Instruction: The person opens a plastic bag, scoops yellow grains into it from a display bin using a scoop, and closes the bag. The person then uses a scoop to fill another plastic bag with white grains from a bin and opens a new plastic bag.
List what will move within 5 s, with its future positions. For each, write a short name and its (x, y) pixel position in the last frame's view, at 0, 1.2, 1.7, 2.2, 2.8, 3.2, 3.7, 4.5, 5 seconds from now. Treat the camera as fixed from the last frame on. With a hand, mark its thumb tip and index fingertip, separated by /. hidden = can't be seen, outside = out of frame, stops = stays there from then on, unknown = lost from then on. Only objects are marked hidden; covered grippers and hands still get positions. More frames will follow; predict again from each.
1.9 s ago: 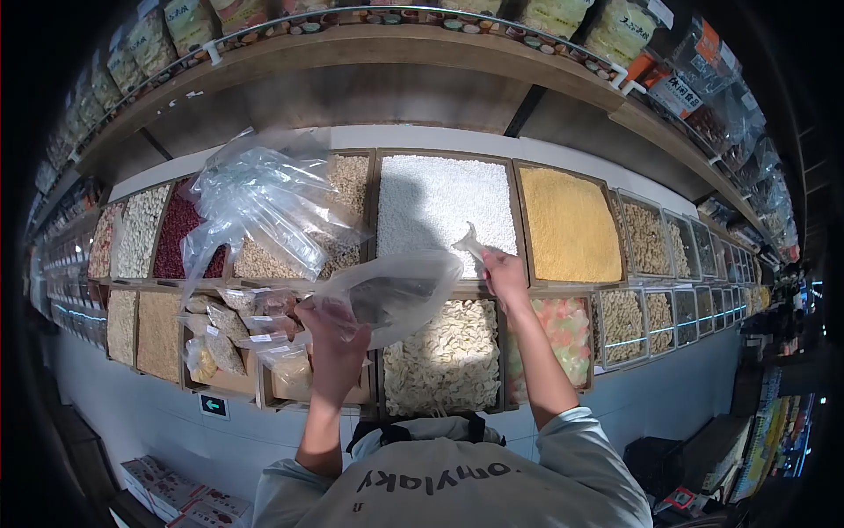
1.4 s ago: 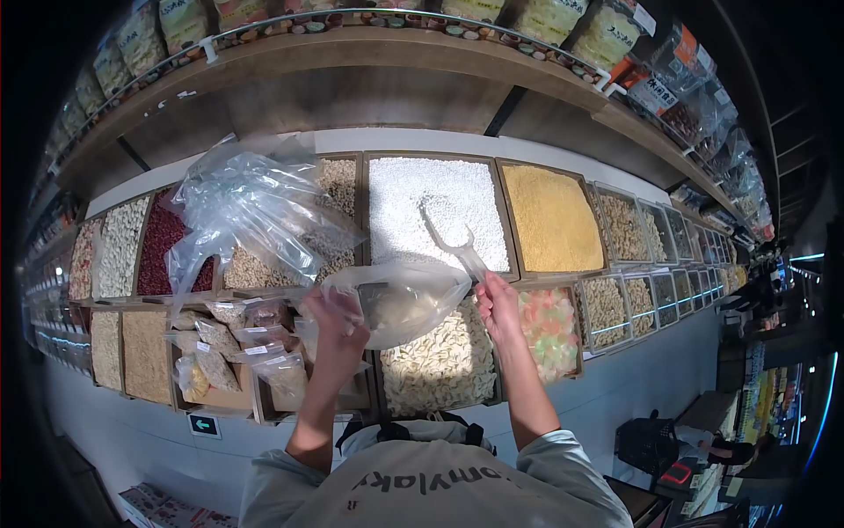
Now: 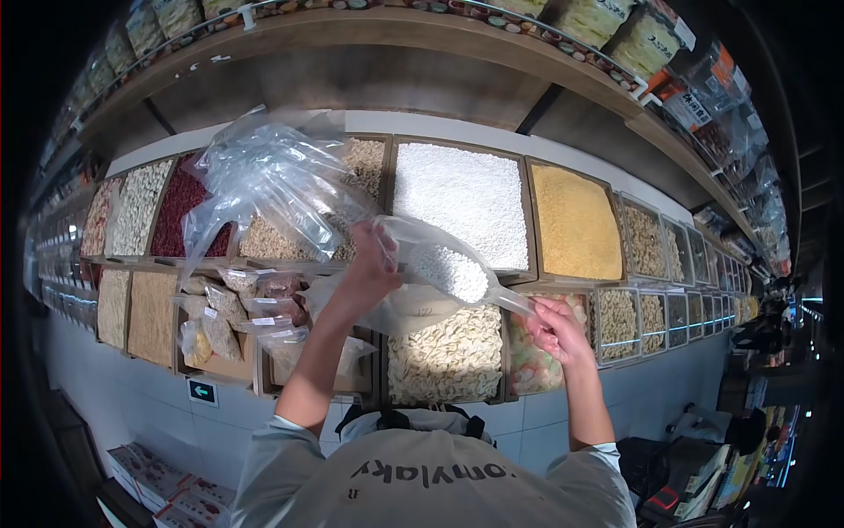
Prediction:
clear plastic scoop: (468, 281) (475, 283) (513, 227) (486, 227) (480, 214) (478, 220) (469, 272) (413, 289) (510, 235)
clear plastic bag for white grains: (411, 280) (398, 282) (399, 286) (403, 285) (404, 291) (405, 286) (401, 281) (389, 294) (387, 286)
left hand: (399, 275)/(382, 231) (367, 271)/(350, 263) (358, 267)/(353, 270) (372, 276)/(360, 258) (381, 300)/(381, 259) (375, 307)/(373, 243) (371, 308)/(360, 231) (361, 327)/(358, 247) (349, 316)/(343, 240)
right hand: (538, 303)/(527, 307) (540, 319)/(537, 295) (522, 251)/(528, 245) (516, 251)/(508, 250) (515, 257)/(507, 257) (516, 263)/(506, 261) (535, 302)/(518, 296) (455, 332)/(450, 300) (549, 258)/(548, 256)

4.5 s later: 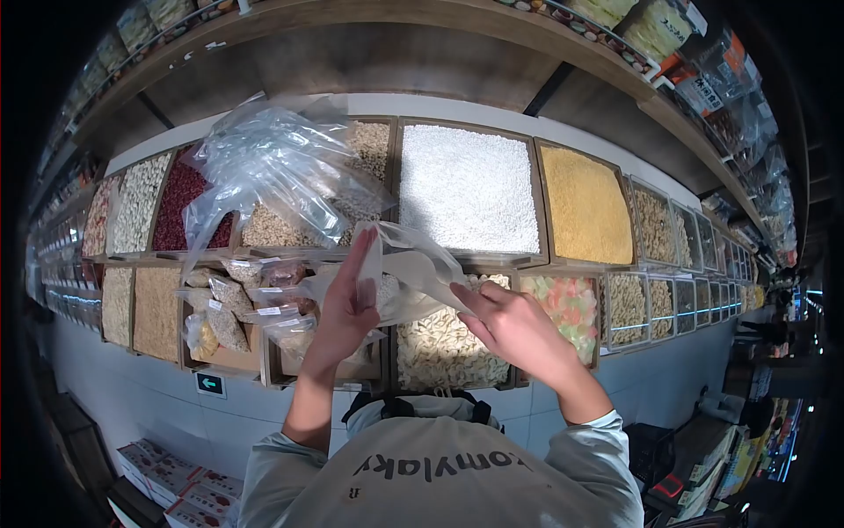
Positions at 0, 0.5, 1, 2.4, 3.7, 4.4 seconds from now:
clear plastic scoop: (425, 275) (522, 217) (485, 217) (487, 215) (415, 272) (488, 215)
left hand: (370, 316)/(365, 232) (358, 304)/(350, 225) (365, 299)/(361, 221) (362, 288)/(355, 219) (350, 318)/(346, 235) (357, 314)/(347, 235)
right hand: (468, 320)/(463, 286) (563, 242)/(561, 240) (513, 236)/(504, 233) (527, 264)/(517, 254) (452, 316)/(448, 284) (511, 233)/(510, 230)

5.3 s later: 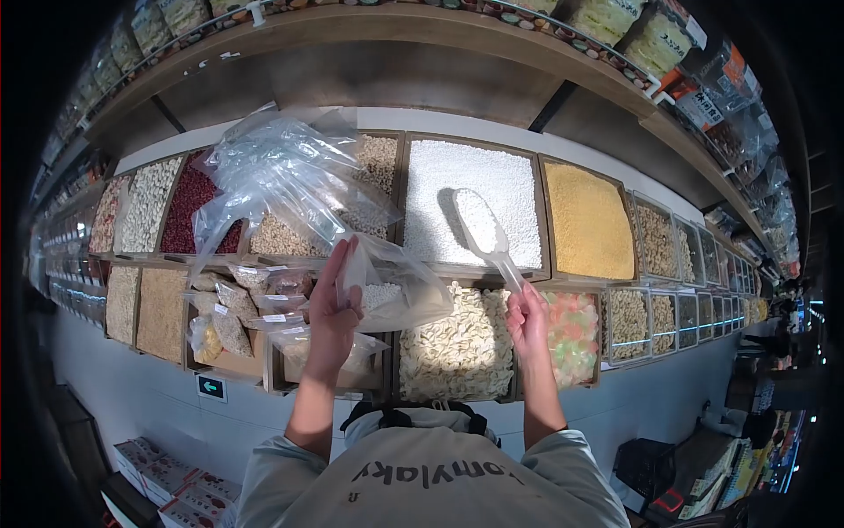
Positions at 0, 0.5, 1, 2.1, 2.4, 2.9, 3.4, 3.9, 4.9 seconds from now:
clear plastic scoop: (487, 234) (433, 292) (450, 281) (495, 228) stops
clear plastic bag for white grains: (393, 286) (387, 284) (387, 285) (413, 300) (394, 344) (328, 375) (215, 370) (172, 307) (183, 317)
left hand: (358, 316)/(345, 241) (358, 312)/(347, 238) (353, 317)/(343, 239) (346, 352)/(355, 251) (381, 359)/(384, 274) (359, 428)/(320, 367) (255, 374)/(252, 338) (155, 289)/(171, 281) (182, 314)/(189, 304)
right hand: (527, 286)/(515, 276) (497, 310)/(486, 302) (501, 331)/(500, 299) (434, 318)/(438, 296) (394, 336)/(394, 310) (315, 379)/(311, 363) (174, 374)/(181, 377) (199, 323)/(216, 297) (169, 323)/(177, 306)

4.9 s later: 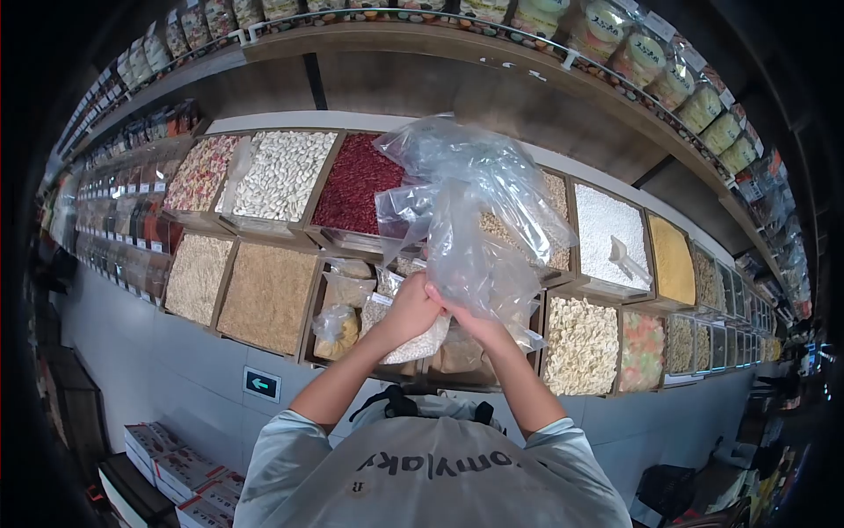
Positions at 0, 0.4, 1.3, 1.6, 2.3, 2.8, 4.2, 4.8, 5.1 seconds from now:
clear plastic bag for white grains: (448, 293) (453, 293) (468, 285) (430, 330) (443, 298) (437, 301) (412, 321) (422, 301) (399, 301)
left hand: (448, 289)/(451, 280) (452, 331)/(454, 296) (399, 311)/(413, 308) (420, 330)/(445, 350) (389, 305)/(416, 298) (412, 287)/(451, 294) (394, 316)/(431, 313) (371, 304)/(395, 293) (393, 316)/(413, 321)
right hand: (430, 296)/(436, 280) (434, 301)/(437, 281) (456, 275)/(449, 294) (417, 336)/(424, 343) (458, 258)/(460, 282) (447, 265)/(460, 289) (416, 332)/(415, 317) (429, 262)/(432, 287) (387, 280)/(398, 300)

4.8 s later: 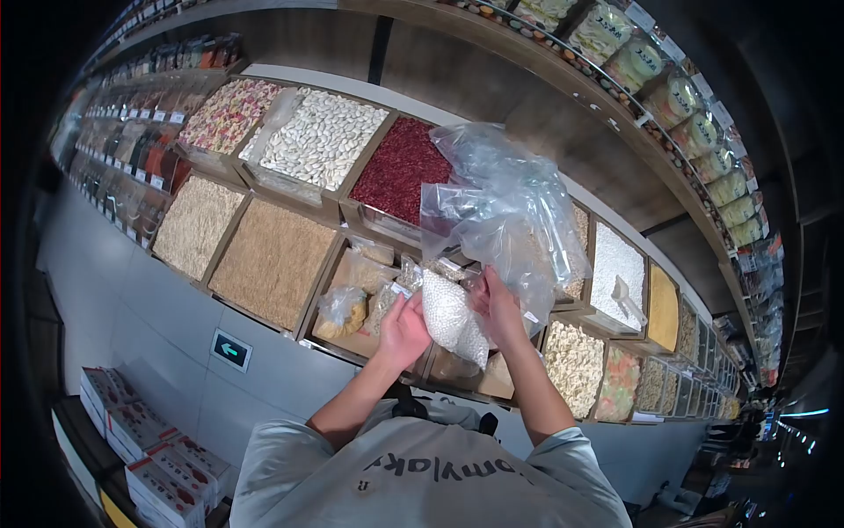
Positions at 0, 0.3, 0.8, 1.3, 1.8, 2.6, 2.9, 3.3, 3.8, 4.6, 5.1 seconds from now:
clear plastic bag for white grains: (468, 304) (452, 300) (418, 309) (381, 321) (355, 337) (354, 336) (364, 336) (378, 344) (392, 345) (401, 353) (394, 338)
left hand: (411, 296)/(437, 290) (421, 312)/(443, 321) (393, 318)/(420, 315) (370, 341)/(366, 316) (373, 345)/(352, 315) (362, 348)/(359, 330) (368, 329)/(361, 313) (376, 327)/(373, 317) (388, 320)/(380, 298) (374, 331)/(367, 320) (379, 292)/(378, 295)
right hand: (485, 267)/(484, 292) (445, 276)/(452, 299) (431, 284)/(432, 303) (385, 330)/(388, 306) (366, 348)/(366, 335) (363, 340)/(365, 329) (377, 361)/(379, 347) (416, 370)/(415, 362) (529, 341)/(537, 334) (583, 237)/(590, 228) (602, 216)/(602, 215)

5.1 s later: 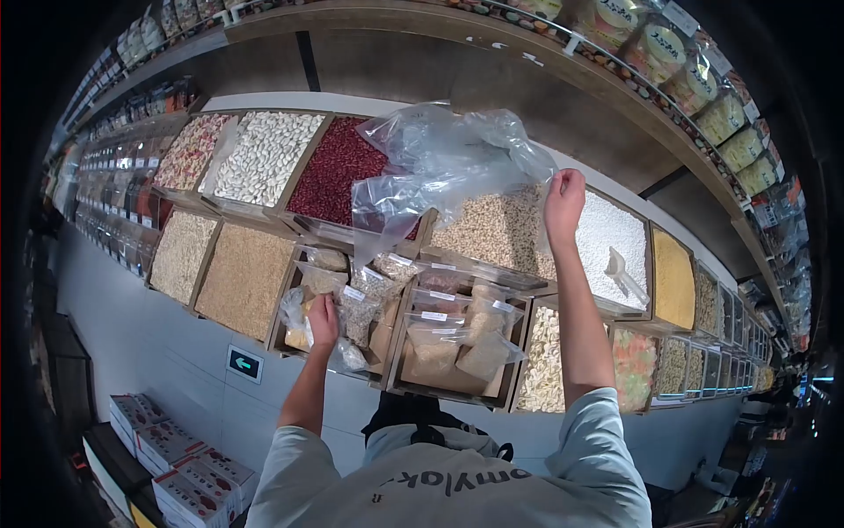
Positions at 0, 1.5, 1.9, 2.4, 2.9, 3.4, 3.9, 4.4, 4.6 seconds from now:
pile of clear plastic bags: (435, 164) (441, 154) (444, 140) (440, 140) (438, 138) (435, 112) (438, 114) (446, 117) (446, 117)
empty clear plastic bag: (522, 156) (608, 277) (608, 279) (606, 288) (599, 295) (594, 290) (589, 292) (536, 305) (539, 304)
left hand: (329, 297)/(331, 300) (444, 154)/(457, 143) (448, 115)/(452, 102) (446, 193)/(468, 168) (436, 201)/(457, 177) (426, 109)/(432, 105) (410, 108)/(404, 83) (499, 300)/(510, 304) (482, 288)/(484, 281)
right hand: (555, 177)/(557, 177) (638, 287)/(639, 287) (642, 297)/(642, 297) (645, 305)/(643, 305) (638, 318)/(637, 319) (633, 319)/(631, 318) (631, 321)/(626, 314) (577, 331)/(560, 319) (612, 365)/(580, 342)

